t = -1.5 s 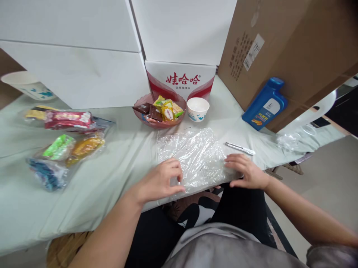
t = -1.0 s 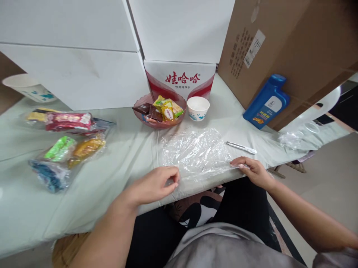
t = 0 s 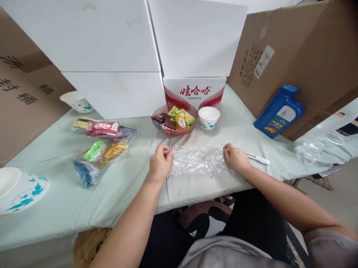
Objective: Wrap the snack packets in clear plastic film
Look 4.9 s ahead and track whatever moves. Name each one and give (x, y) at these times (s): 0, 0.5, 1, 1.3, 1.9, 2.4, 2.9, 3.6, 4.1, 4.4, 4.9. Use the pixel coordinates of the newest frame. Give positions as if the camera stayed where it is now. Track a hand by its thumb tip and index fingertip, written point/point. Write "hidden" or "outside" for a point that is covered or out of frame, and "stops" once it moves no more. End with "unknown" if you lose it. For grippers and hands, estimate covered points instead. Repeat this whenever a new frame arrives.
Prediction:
clear plastic film sheet: (198, 161) (199, 159) (202, 160) (207, 159) (202, 162) (211, 168) (212, 167) (210, 170) (208, 169) (213, 179) (205, 167)
left hand: (172, 152)/(168, 150) (171, 156)/(178, 153) (182, 158)/(185, 151) (193, 171)/(191, 154) (191, 175)/(185, 154) (189, 195)/(189, 184) (189, 187)/(187, 178) (181, 163)/(181, 158) (191, 169)/(191, 160) (201, 179)/(205, 173) (204, 195)/(207, 174)
right hand: (225, 149)/(225, 149) (223, 151)/(224, 150) (223, 150)/(225, 150) (229, 144)/(229, 144) (221, 187)/(217, 161) (245, 183)/(239, 180) (244, 166)/(240, 164) (239, 167)/(239, 162) (231, 188)/(223, 174) (248, 198)/(236, 198) (204, 153)/(198, 152)

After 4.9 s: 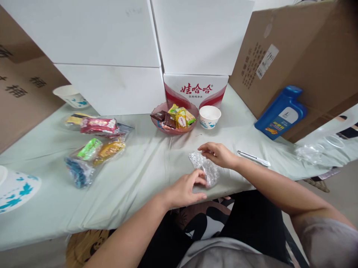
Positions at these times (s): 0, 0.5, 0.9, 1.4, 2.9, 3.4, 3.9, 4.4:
clear plastic film sheet: (206, 168) (201, 170) (199, 165) (191, 155) (191, 160) (208, 117) hidden hidden
red snack packet: (99, 126) (99, 126) (99, 126) (99, 126) (99, 126) (99, 126) (99, 126) (138, 142)
clear plastic film sheet: (99, 127) (99, 127) (99, 127) (99, 127) (99, 127) (99, 127) (99, 127) (136, 147)
left hand: (204, 197)/(207, 175) (200, 178)/(201, 177) (196, 176)/(196, 171) (184, 169)/(193, 165) (187, 166)/(189, 166) (192, 170)/(192, 167) (197, 176)/(193, 170) (193, 172)/(193, 167)
right hand: (205, 154)/(198, 152) (193, 155)/(190, 154) (202, 144)/(201, 142) (198, 169)/(194, 171) (200, 151)/(195, 151) (199, 111)/(200, 107) (119, 139)/(103, 122) (144, 143)/(138, 140)

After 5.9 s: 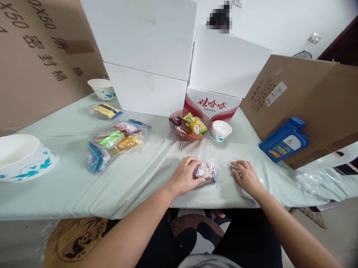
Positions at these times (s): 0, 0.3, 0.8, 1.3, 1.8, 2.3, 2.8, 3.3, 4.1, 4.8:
red snack packet: (204, 173) (205, 174) (200, 172) (198, 169) (185, 177) (225, 175) (211, 120) (206, 120) stops
clear plastic film sheet: (207, 170) (205, 172) (200, 169) (199, 170) (188, 169) (199, 176) (202, 177) (204, 186) (207, 185) (210, 182)
left hand: (203, 179)/(202, 166) (199, 171)/(195, 169) (190, 158)/(188, 159) (183, 153)/(181, 155) (180, 148)/(175, 150) (177, 148)/(173, 150) (178, 147)/(172, 147) (187, 159)/(187, 160) (195, 182)/(198, 165) (195, 182)/(198, 169)
right hand: (233, 168)/(230, 163) (218, 174)/(214, 166) (219, 174)/(211, 170) (211, 190)/(209, 192) (191, 187)/(183, 175) (229, 178)/(218, 170) (207, 107)/(209, 105) (206, 143)/(203, 141) (216, 151)/(214, 151) (246, 162)/(244, 160)

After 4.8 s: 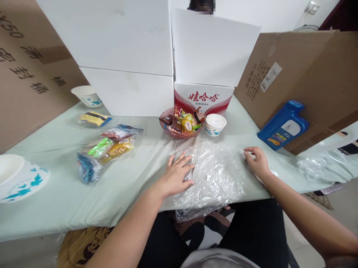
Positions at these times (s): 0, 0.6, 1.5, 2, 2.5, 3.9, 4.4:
clear plastic film sheet: (208, 179) (213, 184) (220, 179) (207, 171) (205, 172) (208, 168) (205, 168)
left hand: (192, 180)/(195, 167) (196, 193)/(197, 174) (190, 193)/(190, 195) (181, 160)/(180, 162) (177, 161)/(174, 161) (178, 166)/(176, 166) (188, 167)/(184, 158)
right hand: (244, 154)/(242, 152) (243, 198)/(229, 186) (260, 193)/(253, 192) (231, 157)/(228, 158) (227, 155)/(231, 158) (237, 167)/(235, 169) (225, 178)/(222, 161)

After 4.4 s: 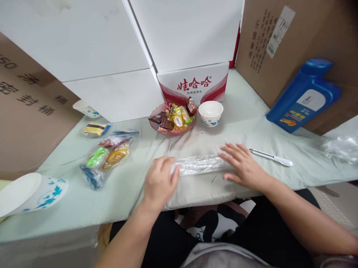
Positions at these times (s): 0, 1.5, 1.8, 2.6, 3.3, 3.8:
clear plastic film sheet: (199, 165) (200, 163) (201, 163) (230, 194) (214, 169) (212, 169)
left hand: (179, 168)/(175, 158) (170, 160)/(167, 161) (168, 164)/(166, 162) (214, 201)/(221, 184) (211, 192)/(211, 176) (208, 187)/(212, 187)
right hand: (222, 175)/(219, 155) (232, 159)/(228, 152) (232, 159)/(228, 150) (262, 219)/(236, 209) (218, 167)/(211, 153) (222, 200)/(213, 184)

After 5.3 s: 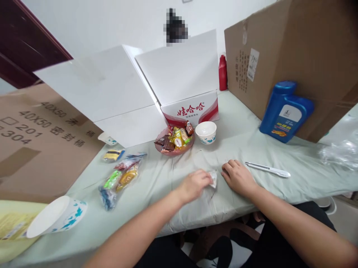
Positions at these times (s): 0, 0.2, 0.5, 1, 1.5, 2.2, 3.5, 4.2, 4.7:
clear plastic film sheet: (212, 179) (202, 118) (207, 132) hidden hidden hidden hidden hidden hidden
blue snack packet in clear film: (136, 158) (136, 158) (136, 158) (136, 158) (142, 149) (202, 188) (196, 168) (199, 184) (197, 183)
white utility knife: (268, 169) (268, 169) (268, 169) (268, 169) (268, 169) (242, 163) (243, 167) stops
left hand: (205, 178)/(212, 180) (199, 128)/(203, 126) (218, 132)/(210, 135) (160, 150)/(158, 143) (140, 149)/(142, 149) (198, 170)/(201, 168) (172, 171)/(168, 170) (188, 185)/(189, 183) (184, 203)/(186, 209)
right hand: (223, 171)/(224, 171) (222, 172)/(223, 172) (223, 171)/(224, 171) (222, 174)/(223, 172) (221, 174)/(222, 172) (240, 165)/(239, 164) (224, 160)/(223, 160) (216, 188)/(215, 184) (219, 197)/(218, 203)

